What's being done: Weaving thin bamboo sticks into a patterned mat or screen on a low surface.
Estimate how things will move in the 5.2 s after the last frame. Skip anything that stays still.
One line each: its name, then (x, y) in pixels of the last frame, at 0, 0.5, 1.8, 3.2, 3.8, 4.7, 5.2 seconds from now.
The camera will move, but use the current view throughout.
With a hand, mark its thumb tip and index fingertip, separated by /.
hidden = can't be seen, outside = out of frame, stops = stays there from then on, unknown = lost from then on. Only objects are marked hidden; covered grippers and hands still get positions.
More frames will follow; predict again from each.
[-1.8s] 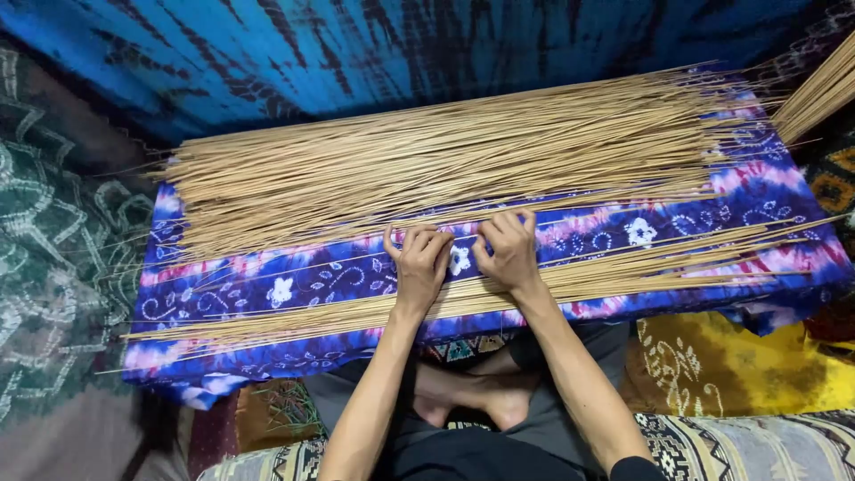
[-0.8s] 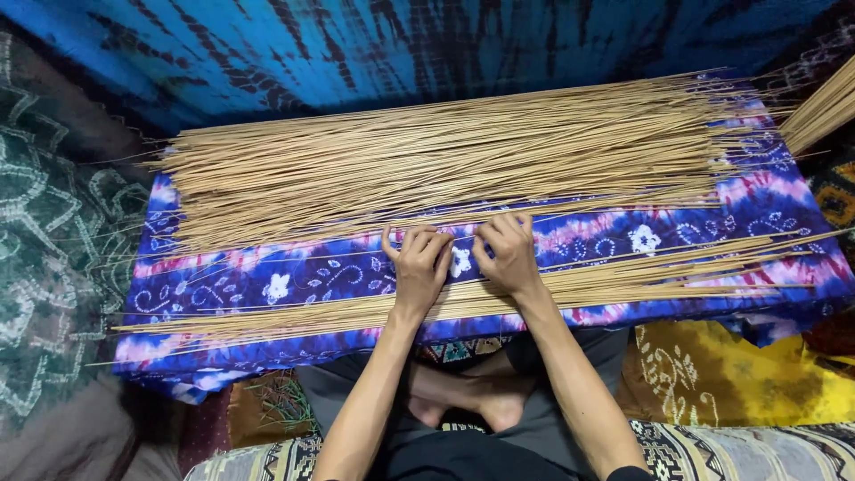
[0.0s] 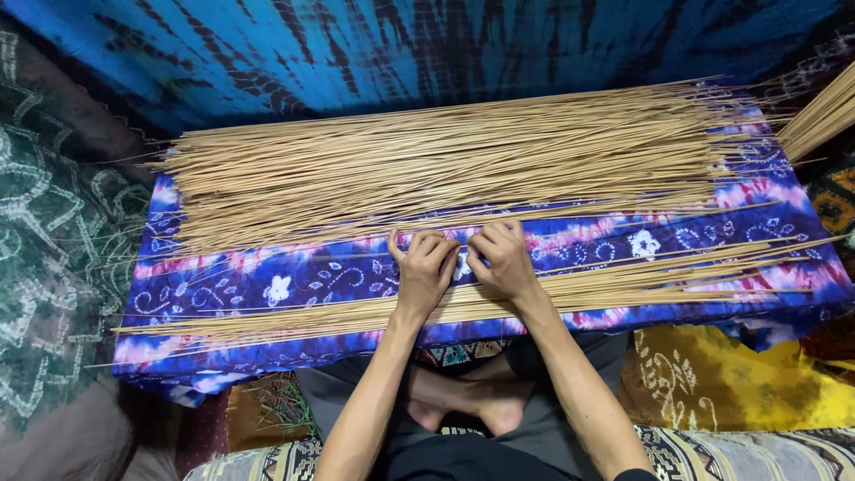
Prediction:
thin bamboo stick: (462, 243) (463, 239) (463, 232) (464, 233) (466, 227) stops
left hand: (457, 249)/(458, 248) (448, 243)/(450, 241) (445, 244)/(447, 239) (450, 249)/(454, 243) (424, 237)/(426, 230) (448, 245)/(450, 237) (438, 240)/(442, 234)
right hand: (469, 246)/(472, 249) (477, 238)/(478, 240) (483, 236)/(484, 238) (470, 241)/(471, 241) (485, 230)/(483, 229) (470, 238)/(471, 237) (473, 235)/(474, 235)

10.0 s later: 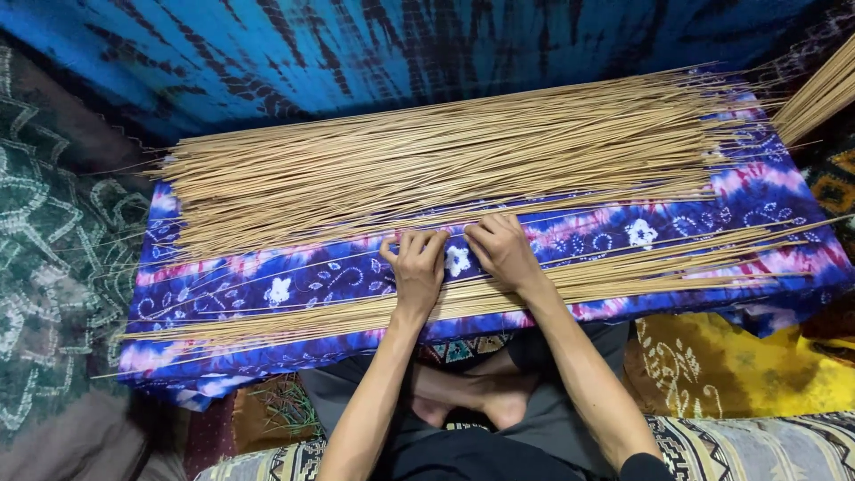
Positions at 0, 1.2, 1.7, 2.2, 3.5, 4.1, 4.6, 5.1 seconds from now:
thin bamboo stick: (460, 234) (479, 241) (502, 273) hidden hidden hidden hidden hidden
left hand: (442, 242)/(448, 237) (456, 246)/(463, 242) (415, 290)/(420, 286) (424, 253)/(426, 241) (429, 224)/(430, 220) (431, 226)/(431, 219) (439, 230)/(440, 228) (438, 231)/(439, 227)
right hand: (467, 237)/(467, 237) (500, 242)/(496, 240) (645, 254)/(643, 254) (557, 231)/(552, 222) (495, 215)/(500, 212) (491, 220)/(494, 216) stops

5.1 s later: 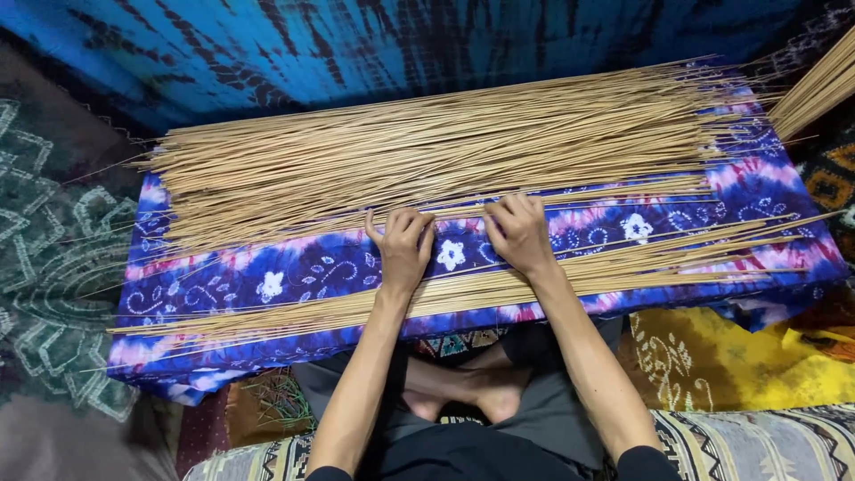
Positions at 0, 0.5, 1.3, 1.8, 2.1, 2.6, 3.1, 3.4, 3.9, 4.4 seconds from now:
thin bamboo stick: (401, 218) (396, 222) (381, 237) (380, 242) (380, 224) (382, 224) (384, 226) (385, 224) (383, 227) (380, 235)
left hand: (433, 224)/(433, 220) (438, 226)/(440, 220) (442, 227)/(441, 224) (444, 229)/(444, 226) (445, 233)/(448, 232) (442, 228)/(444, 225) stops
right hand: (484, 217)/(485, 214) (493, 214)/(491, 214) (482, 220)/(477, 217) (480, 222)/(478, 218) (458, 231)/(455, 230) (466, 225)/(462, 222) (462, 227)/(457, 225) (466, 224)/(462, 221) stops

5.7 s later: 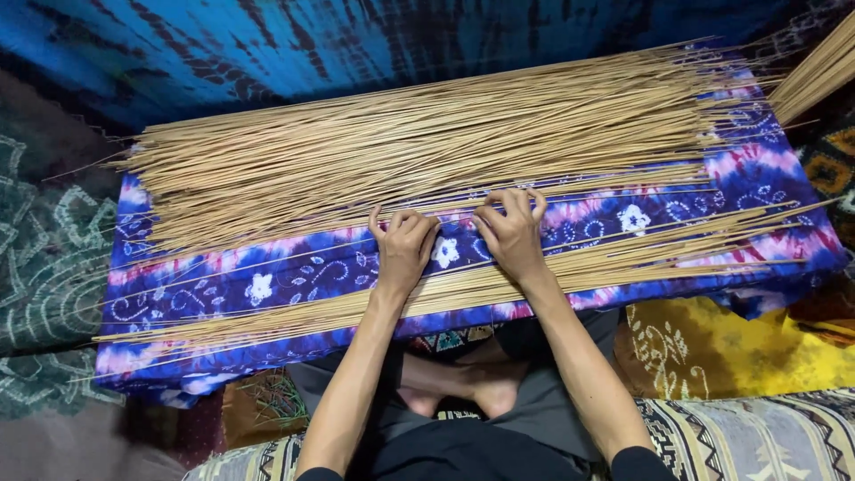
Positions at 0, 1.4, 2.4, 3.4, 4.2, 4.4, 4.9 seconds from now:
thin bamboo stick: (379, 237) (375, 238) (374, 240) (374, 242) (374, 254) (376, 253) (380, 241)
right hand: (472, 217)/(477, 216) (474, 219)/(470, 215) (462, 232)/(459, 231) (465, 228)/(466, 228) (476, 227)/(483, 232) (462, 237)/(467, 238) (463, 237)/(466, 239)

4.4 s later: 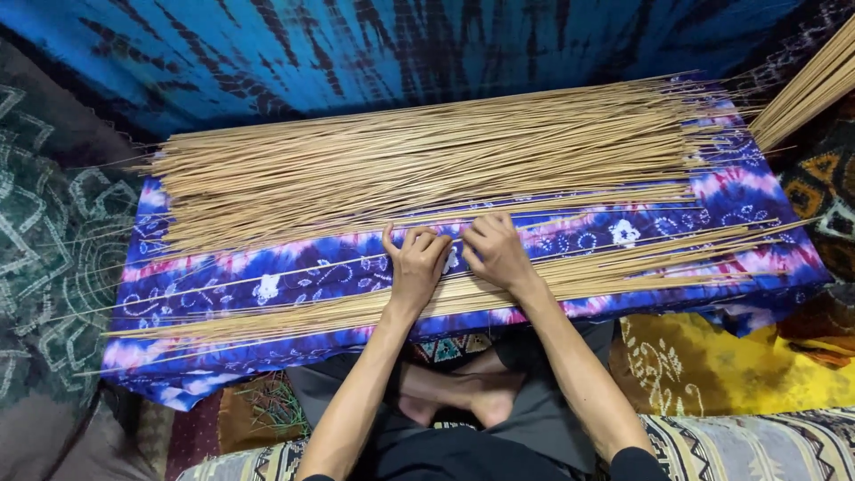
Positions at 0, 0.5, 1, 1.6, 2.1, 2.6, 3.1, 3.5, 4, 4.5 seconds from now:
thin bamboo stick: (382, 255) (386, 244) (394, 249) (408, 249) (420, 243) (424, 244) (430, 246) (435, 245) (435, 244) (443, 244)
left hand: (450, 243)/(450, 242) (447, 242)/(449, 241) (449, 240)/(449, 241) (450, 243)/(450, 243) (447, 240)/(447, 241) (445, 241)/(445, 243) (437, 246)/(439, 246) stops

